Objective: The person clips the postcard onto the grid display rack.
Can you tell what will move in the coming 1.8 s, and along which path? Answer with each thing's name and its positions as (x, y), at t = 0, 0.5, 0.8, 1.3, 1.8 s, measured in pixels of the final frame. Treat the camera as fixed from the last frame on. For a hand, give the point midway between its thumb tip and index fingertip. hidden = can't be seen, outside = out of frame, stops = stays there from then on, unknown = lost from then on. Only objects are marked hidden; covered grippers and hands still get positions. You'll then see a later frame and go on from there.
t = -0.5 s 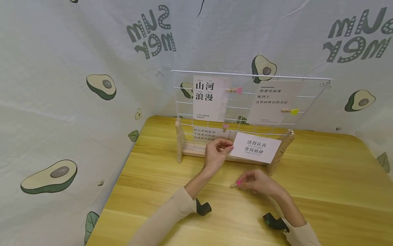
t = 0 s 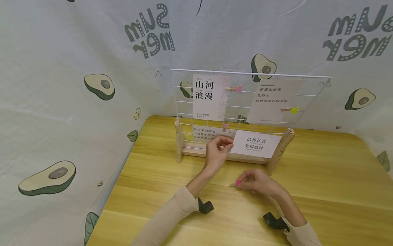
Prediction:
wooden clip with pink heart: (236, 184) (239, 175) (265, 147) (278, 135) (276, 134)
right hand: (246, 187) (250, 176) (278, 152) (292, 139) (290, 137)

